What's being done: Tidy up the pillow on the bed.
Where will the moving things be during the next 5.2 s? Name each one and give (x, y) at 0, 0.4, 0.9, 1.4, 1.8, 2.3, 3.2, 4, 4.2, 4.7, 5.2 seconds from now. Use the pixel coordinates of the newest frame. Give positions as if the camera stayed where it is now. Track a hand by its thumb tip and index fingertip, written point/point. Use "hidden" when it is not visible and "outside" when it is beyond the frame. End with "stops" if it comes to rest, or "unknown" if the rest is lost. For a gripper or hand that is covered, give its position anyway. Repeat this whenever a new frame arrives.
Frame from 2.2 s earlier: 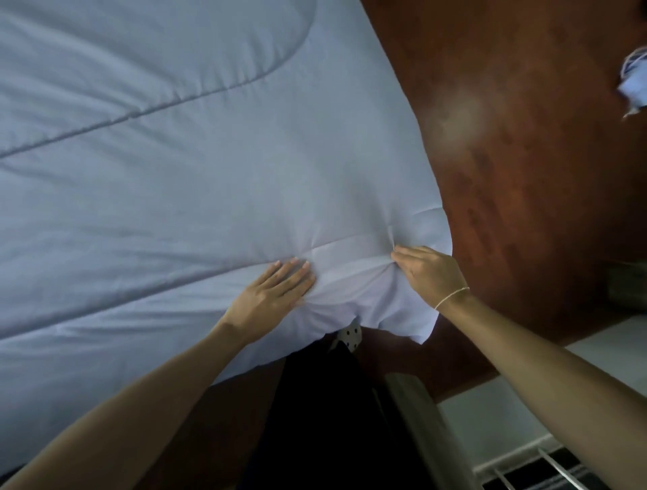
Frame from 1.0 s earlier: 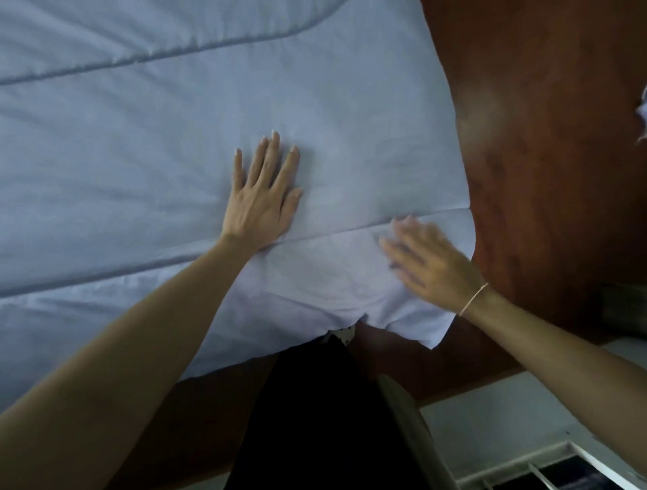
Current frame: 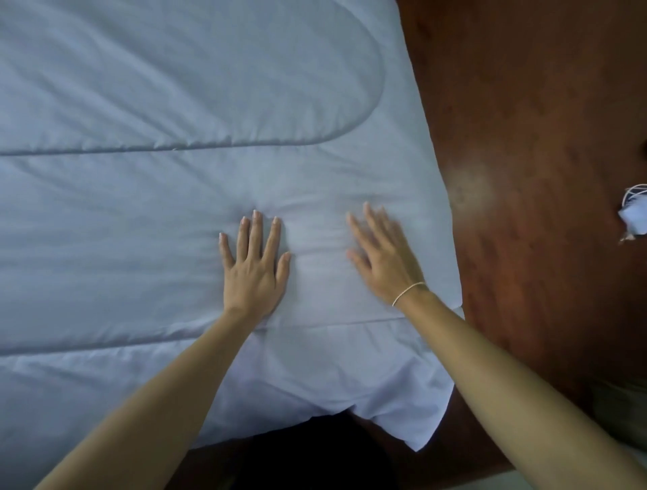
left hand: (285, 254)/(272, 222) (285, 254)/(272, 223) (466, 195)/(430, 163) (529, 97)/(508, 76) outside outside outside outside outside outside outside
right hand: (351, 249)/(353, 219) (410, 238)/(418, 217) (562, 170)/(567, 136) outside outside outside outside outside outside outside outside

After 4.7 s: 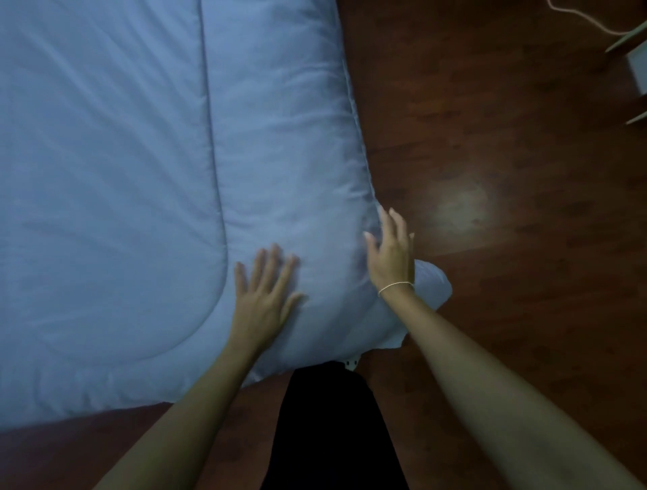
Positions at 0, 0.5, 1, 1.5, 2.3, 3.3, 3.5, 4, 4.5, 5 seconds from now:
left hand: (300, 287)/(287, 256) (262, 263)/(235, 234) (262, 234)/(250, 234) (376, 62)/(355, 38) outside outside outside outside outside outside
right hand: (368, 233)/(378, 211) (350, 236)/(366, 207) (371, 205)/(378, 173) (506, 0)/outside outside outside outside outside outside outside

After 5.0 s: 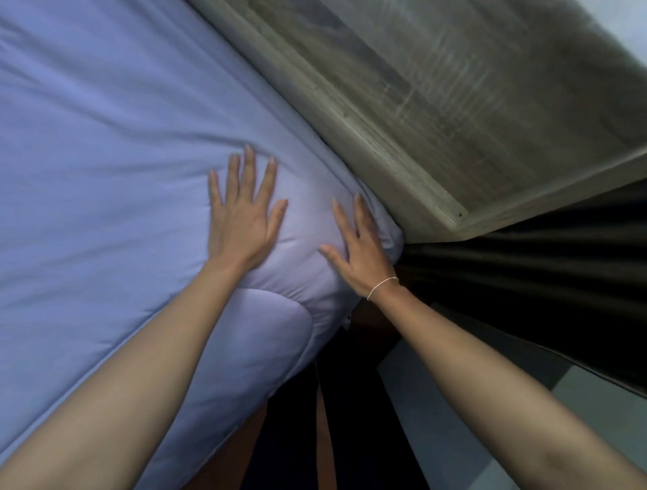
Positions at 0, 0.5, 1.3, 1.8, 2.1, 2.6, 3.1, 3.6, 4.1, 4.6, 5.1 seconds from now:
left hand: (282, 199)/(269, 161) (214, 203)/(184, 171) (188, 295)/(157, 259) outside outside outside outside outside outside outside outside
right hand: (321, 244)/(336, 202) (311, 242)/(323, 201) (283, 253)/(299, 208) outside outside outside outside outside outside (26, 360)/(55, 357) outside

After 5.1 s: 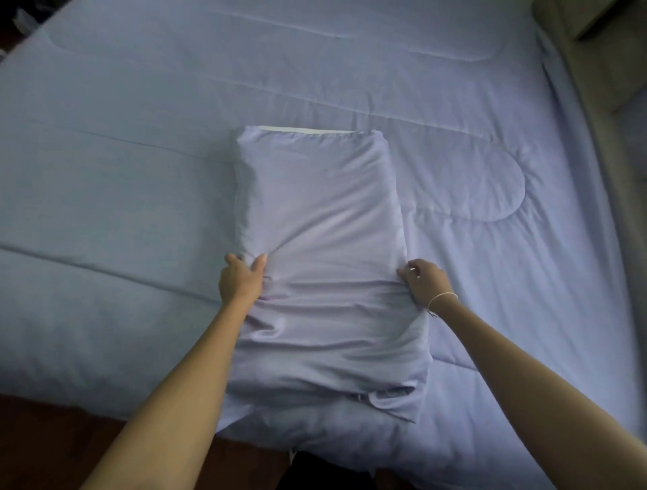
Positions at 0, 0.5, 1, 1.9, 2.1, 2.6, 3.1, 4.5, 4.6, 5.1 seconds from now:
lavender pillow: (326, 265) (426, 299) (423, 294) (359, 295) (357, 295) (361, 266) (370, 262) (368, 274) stops
left hand: (262, 256)/(238, 263) (399, 314)/(400, 321) (294, 252)/(287, 258) (265, 202)/(242, 226) (258, 206)/(243, 222) (232, 198)/(239, 219) (216, 266)/(203, 290) (269, 186)/(247, 176) (284, 187)/(267, 173) (283, 187)/(259, 203)
right hand: (399, 272)/(403, 278) (501, 217)/(492, 213) (427, 275)/(441, 250) (529, 263)/(532, 274) (510, 259)/(515, 271) (531, 271)/(545, 270) (552, 312)/(555, 323) (527, 222)/(550, 217) (509, 212)/(531, 205) (485, 219)/(522, 205)

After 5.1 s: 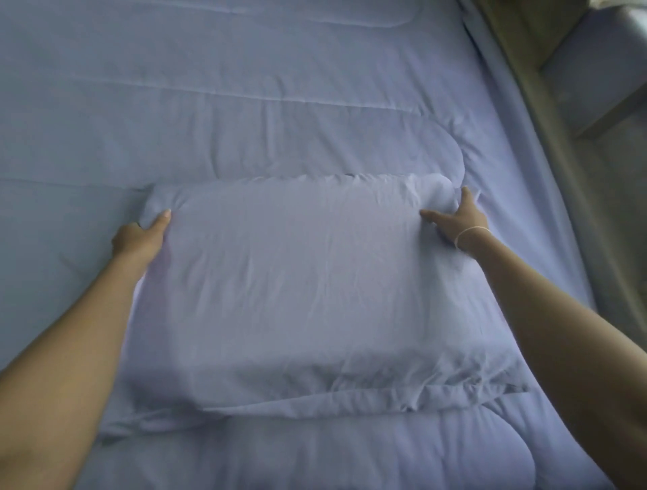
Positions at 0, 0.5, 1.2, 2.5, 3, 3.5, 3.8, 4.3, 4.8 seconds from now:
lavender pillow: (308, 288) (347, 282) (394, 363) outside outside outside outside outside outside
left hand: (168, 212)/(143, 235) (193, 128)/(176, 162) (189, 250)/(137, 268) (546, 228)/(515, 228) (507, 196)/(489, 206) (581, 164)/(545, 148) outside outside (567, 252)/(542, 229)
right hand: (422, 212)/(462, 188) (436, 221)/(459, 151) (430, 258)/(443, 240) outside outside outside outside outside outside

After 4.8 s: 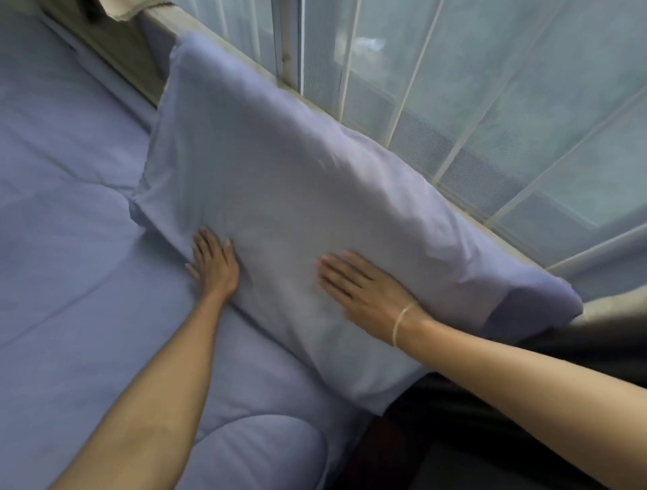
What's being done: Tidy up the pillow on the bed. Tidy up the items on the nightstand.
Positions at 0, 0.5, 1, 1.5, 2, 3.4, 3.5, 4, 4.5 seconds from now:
left hand: (224, 242)/(204, 233) (241, 264)/(216, 246) (307, 167)/(280, 103) (263, 249)/(242, 184) (345, 400)/(336, 326) outside outside outside outside
right hand: (350, 304)/(325, 269) (363, 327)/(343, 299) (397, 209)/(419, 150) (399, 291)/(439, 231) outside outside outside outside outside

